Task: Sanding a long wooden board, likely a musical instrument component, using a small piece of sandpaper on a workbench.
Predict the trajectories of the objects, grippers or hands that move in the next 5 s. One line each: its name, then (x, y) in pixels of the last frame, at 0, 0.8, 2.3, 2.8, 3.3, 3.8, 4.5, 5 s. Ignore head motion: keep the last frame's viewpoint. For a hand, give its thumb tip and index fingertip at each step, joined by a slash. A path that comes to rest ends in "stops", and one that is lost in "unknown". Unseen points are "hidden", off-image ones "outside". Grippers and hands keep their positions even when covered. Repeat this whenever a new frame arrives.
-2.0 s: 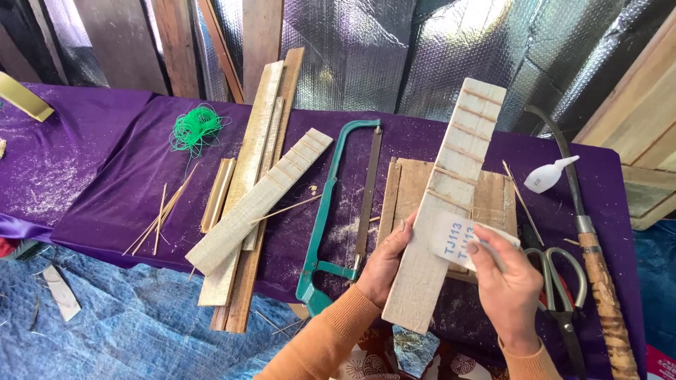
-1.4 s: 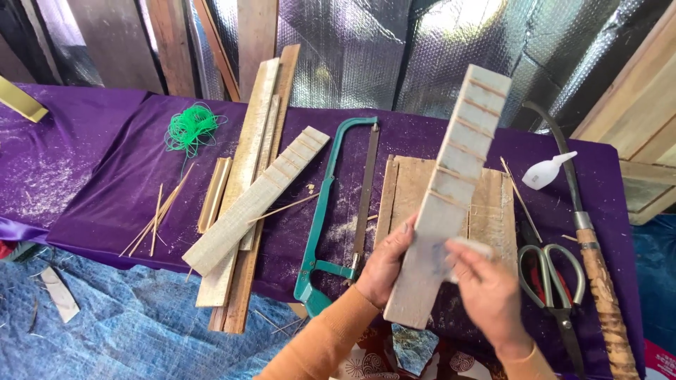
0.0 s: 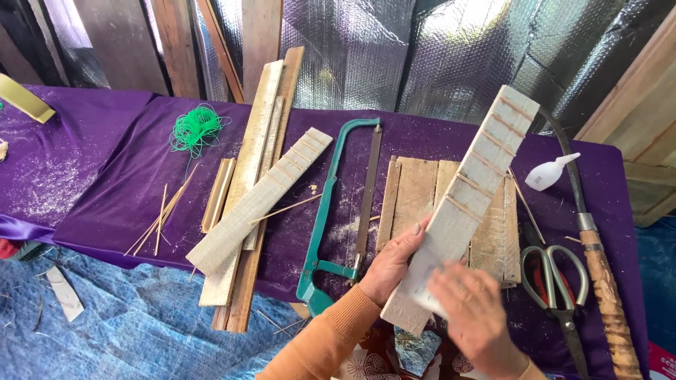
pale wooden board with frets: (462, 209) (459, 219) (465, 223) stops
small piece of sandpaper with blue lettering: (435, 283) (449, 268) (448, 244) (449, 243) (450, 243) (454, 249) (465, 257) (459, 255)
left hand: (421, 231)/(434, 215) (421, 237)/(433, 221) (427, 242)/(449, 238) (426, 242)/(446, 243) (425, 243)/(444, 246) (428, 241)/(448, 238) (419, 237)/(439, 225) (423, 238)/(440, 225)
right hand: (444, 290)/(432, 285) (457, 282)/(455, 264) (448, 256)/(443, 241) (457, 254)/(446, 242) (457, 254)/(448, 242) (463, 258)/(450, 248) (473, 265)/(460, 254) (462, 265)/(456, 252)

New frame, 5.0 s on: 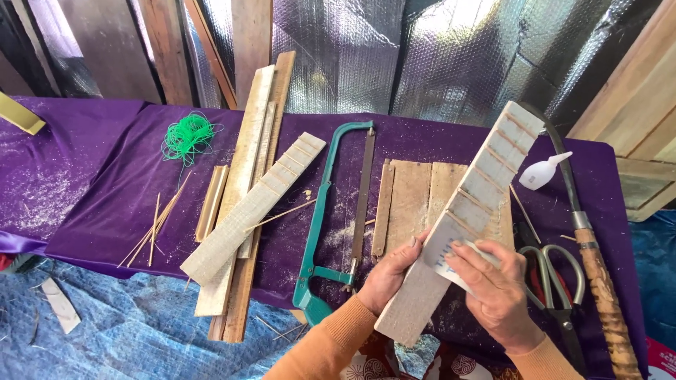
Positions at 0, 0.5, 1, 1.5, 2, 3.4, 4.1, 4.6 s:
pale wooden board with frets: (461, 223) (458, 215) (463, 207) (458, 188) (456, 184) (458, 189) (459, 200) (459, 206)
small piece of sandpaper with blue lettering: (454, 259) (428, 279) (428, 278) (425, 299) (415, 299) (450, 260) (451, 244) (469, 247)
left hand: (418, 243)/(435, 229) (415, 238)/(437, 222) (421, 232)/(439, 217) (416, 221)/(442, 199) (418, 214)/(448, 197) (423, 221)/(442, 205) (420, 229)/(434, 211) (416, 233)/(432, 217)
right hand: (458, 269)/(451, 255) (428, 293)/(427, 278) (441, 292)/(429, 274) (427, 309)/(423, 290) (429, 314)/(412, 299) (456, 271)/(455, 255) (455, 255)/(453, 239) (482, 256)/(468, 245)

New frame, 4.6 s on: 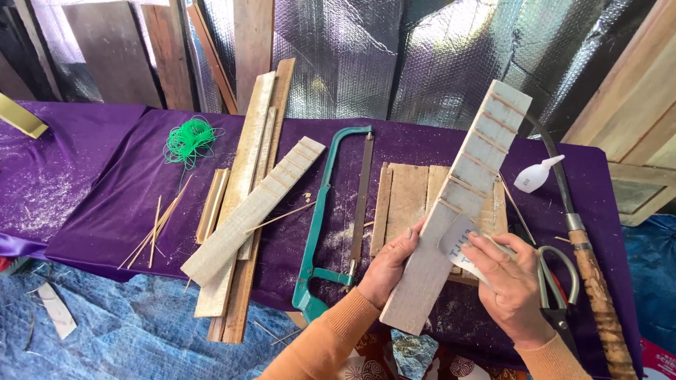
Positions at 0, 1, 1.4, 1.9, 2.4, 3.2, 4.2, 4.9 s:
pale wooden board with frets: (456, 207) (447, 189) (450, 187) (453, 180) (450, 166) (461, 166) (463, 171) (461, 172)
small piece of sandpaper with blue lettering: (467, 247) (437, 261) (428, 290) (430, 265) (442, 237) (410, 254) (466, 232) (439, 251)
left hand: (415, 234)/(430, 218) (412, 216)/(427, 195) (415, 214)/(430, 195) (427, 196)/(450, 193) (420, 186)/(440, 173) (422, 186)/(445, 177) (426, 190)/(439, 179) (425, 191)/(451, 181)
right hand: (480, 256)/(466, 245) (461, 275)/(446, 263) (427, 308)/(427, 291) (434, 278)/(430, 262) (442, 255)/(438, 241) (412, 276)/(404, 259) (467, 249)/(465, 236) (447, 266)/(436, 252)

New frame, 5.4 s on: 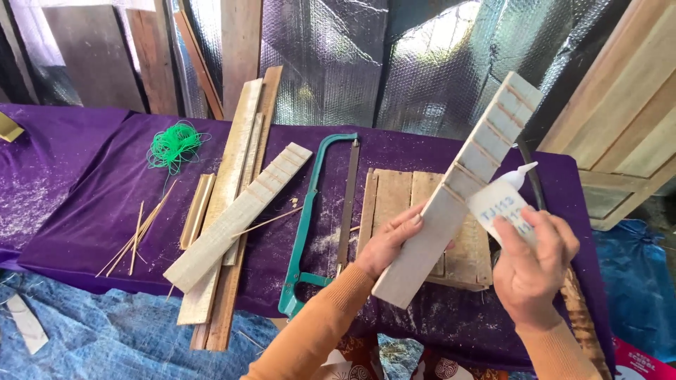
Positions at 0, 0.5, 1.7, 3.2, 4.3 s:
pale wooden board with frets: (457, 190) (464, 209) (272, 176) (234, 188) (234, 188)
pale wooden board with frets: (239, 216) (239, 216) (239, 216) (239, 216) (259, 206)
small piece of sandpaper with blue lettering: (502, 212) (500, 214) (477, 253) (467, 254) (467, 252)
left hand: (422, 220)/(439, 197) (425, 248)/(435, 223) (247, 187)/(257, 174) (210, 205)/(184, 186) (236, 259)/(228, 267)
right hand: (511, 224)/(497, 222) (505, 228)/(482, 222) (488, 268)/(485, 260) (480, 268)/(477, 260) (478, 265)/(477, 257)

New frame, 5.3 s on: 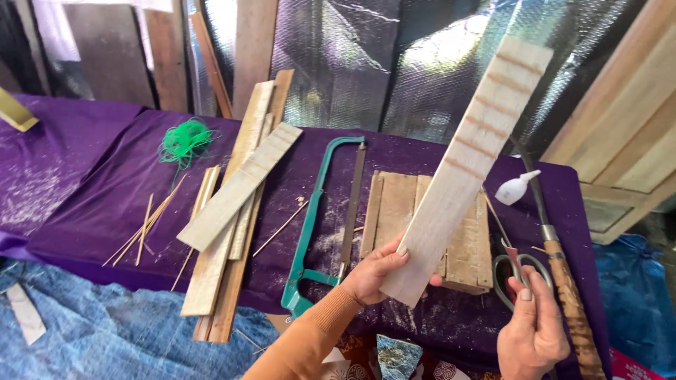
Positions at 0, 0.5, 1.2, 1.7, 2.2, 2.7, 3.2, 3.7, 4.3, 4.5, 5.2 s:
pale wooden board with frets: (466, 172) (484, 215) stops
small piece of sandpaper with blue lettering: (517, 267) (442, 248) (470, 217) (459, 216) (451, 220) (430, 239) (425, 247) (452, 211) (458, 223) (470, 236) (464, 227)
left hand: (409, 254)/(431, 223) (406, 262)/(426, 249) (404, 259)/(433, 259) (403, 259)/(433, 255) (402, 258)/(431, 252) (403, 257)/(430, 256) (403, 257)/(418, 271) (403, 258)/(433, 250) (404, 258)/(435, 251) (403, 260)/(436, 253) (403, 260)/(434, 260)
right hand: (529, 289)/(531, 274) (449, 269)/(435, 256) (483, 237)/(461, 227) (459, 236)/(455, 223) (457, 242)/(450, 228) (438, 261)/(428, 246) (428, 272)/(422, 256) (463, 228)/(448, 220) (471, 242)/(457, 231) (480, 257)/(471, 247) (487, 244)/(462, 239)

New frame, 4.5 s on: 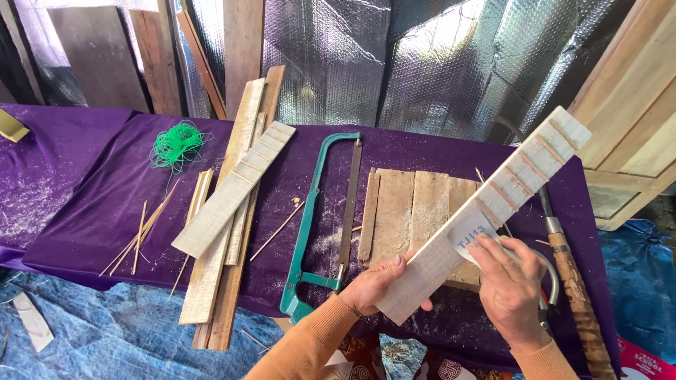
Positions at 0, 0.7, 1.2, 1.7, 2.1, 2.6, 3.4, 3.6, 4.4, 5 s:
pale wooden board with frets: (483, 214) (482, 213) (478, 209) (481, 209) (477, 214) (481, 217) (478, 187) (481, 175) (471, 174) (472, 176)
small piece of sandpaper with blue lettering: (472, 232) (465, 224) (465, 227) (466, 233) (458, 231) (446, 220) (460, 198) (426, 217) (415, 212) (447, 184)
left hand: (403, 260)/(437, 250) (403, 260)/(435, 257) (403, 257)/(432, 246) (405, 258)/(435, 246) (403, 257)/(430, 249) (403, 260)/(434, 251) (403, 209)/(435, 216) (397, 201)/(424, 213) (384, 195)/(423, 226) (380, 195)/(440, 208)
right hand: (483, 253)/(473, 244) (489, 241)/(464, 236) (482, 244)/(465, 241) (480, 249)/(466, 245) (481, 249)/(458, 242) (457, 240)/(451, 232) (464, 221)/(450, 215) (425, 245)/(423, 230) (426, 237)/(409, 224) (455, 205)/(440, 192)

